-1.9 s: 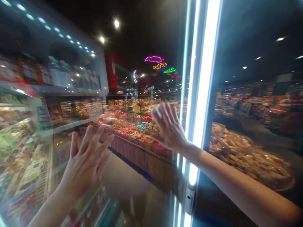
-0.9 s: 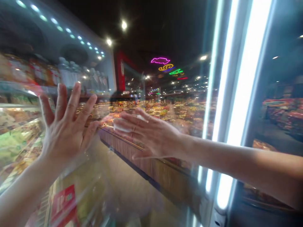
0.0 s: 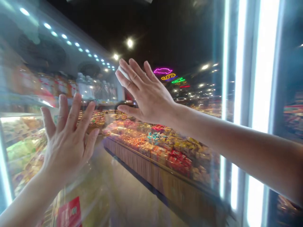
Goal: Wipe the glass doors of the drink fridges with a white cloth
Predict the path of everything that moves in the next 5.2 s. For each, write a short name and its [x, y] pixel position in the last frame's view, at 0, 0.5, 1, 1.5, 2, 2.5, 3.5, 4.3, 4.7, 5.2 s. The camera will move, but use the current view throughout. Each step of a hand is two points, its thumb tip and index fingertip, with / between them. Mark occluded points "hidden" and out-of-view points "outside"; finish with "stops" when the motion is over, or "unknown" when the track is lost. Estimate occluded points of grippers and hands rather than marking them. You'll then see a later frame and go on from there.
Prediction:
white cloth: [123, 74] [79, 131] [47, 117] [97, 76] [145, 148] [188, 149] [223, 207] [149, 184] [127, 177] [74, 196]
left hand: [97, 131]/[94, 104] [71, 134]/[59, 107] [37, 145]/[9, 120] [62, 143]/[42, 118] [121, 153]/[124, 131] [136, 185]/[144, 165] [126, 211]/[127, 188] [111, 216]/[106, 196] [93, 220]/[84, 201] outside/[48, 221]
right hand: [116, 119]/[114, 83] [90, 157]/[73, 125] [56, 140]/[36, 118] [91, 116]/[86, 83] [151, 166]/[143, 134] [170, 175]/[179, 147] [199, 203]/[220, 185] [135, 210]/[140, 181] [114, 214]/[115, 183] [81, 222]/[65, 199]

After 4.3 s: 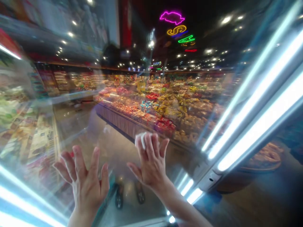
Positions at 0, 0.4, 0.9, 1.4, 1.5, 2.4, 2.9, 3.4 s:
white cloth: [143, 140] [120, 135] [61, 152] [59, 161] [100, 120] hidden hidden hidden
glass fridge door with beige frame: [125, 117] [125, 117] [125, 117] [125, 117] [125, 117] [124, 124] [121, 126] hidden
left hand: [104, 164]/[97, 150] [87, 168]/[72, 156] [58, 182]/[34, 173] [44, 192]/[7, 187] [52, 188]/[20, 182] outside outside unknown
right hand: [128, 160]/[134, 137] [107, 163]/[107, 140] [75, 170]/[50, 154] [72, 173]/[50, 157] [90, 161]/[80, 140] unknown

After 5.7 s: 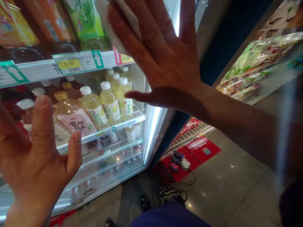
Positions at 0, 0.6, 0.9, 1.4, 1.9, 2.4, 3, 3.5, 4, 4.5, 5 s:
white cloth: [118, 22] hidden hidden hidden hidden hidden hidden hidden hidden hidden outside

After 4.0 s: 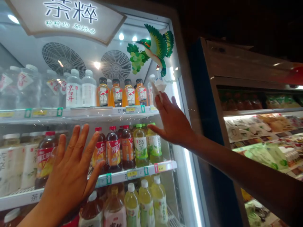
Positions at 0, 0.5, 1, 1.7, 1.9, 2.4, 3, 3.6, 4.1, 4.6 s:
white cloth: [158, 90] [88, 183] [51, 226] outside outside outside outside [84, 173] [140, 161] [165, 198]
left hand: [101, 159]/[100, 134] [60, 218]/[61, 191] outside outside outside outside outside outside/[68, 210] outside/[75, 211] outside/[109, 222]
right hand: [141, 138]/[149, 103] outside/[96, 183] outside outside outside outside outside outside/[92, 180] [140, 203]/[141, 176] outside/[169, 205]

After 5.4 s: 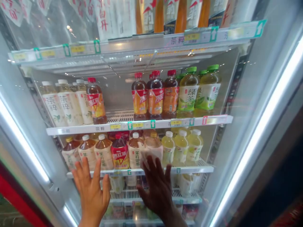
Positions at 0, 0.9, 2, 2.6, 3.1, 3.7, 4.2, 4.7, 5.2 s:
white cloth: [152, 153] [124, 137] [171, 162] [215, 150] [159, 169] [76, 111] [9, 82] [89, 74] [231, 21]
left hand: [105, 174]/[98, 160] [68, 174]/[54, 162] [147, 173]/[150, 160] [168, 182]/[178, 169] [135, 178]/[139, 165] [59, 157]/[44, 141] [28, 131]/outside [72, 115]/[50, 86] [162, 102]/[176, 62]
right hand: [147, 179]/[152, 160] [92, 168]/[99, 148] [162, 187]/[173, 165] [195, 176]/[208, 157] [161, 192]/[154, 169] [81, 159]/[68, 130] [28, 123]/[18, 90] [104, 117]/[86, 73] [211, 87]/[219, 27]

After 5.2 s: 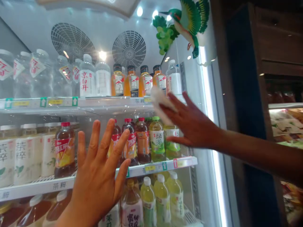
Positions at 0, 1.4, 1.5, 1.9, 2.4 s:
white cloth: [162, 105] [104, 116] [91, 111] [54, 195] outside
left hand: [125, 157]/[128, 131] [63, 168]/[60, 140] [42, 182]/[35, 154] outside outside
right hand: [163, 143]/[156, 107] [101, 164]/[93, 117] [81, 169]/[81, 118] outside/[37, 212] outside

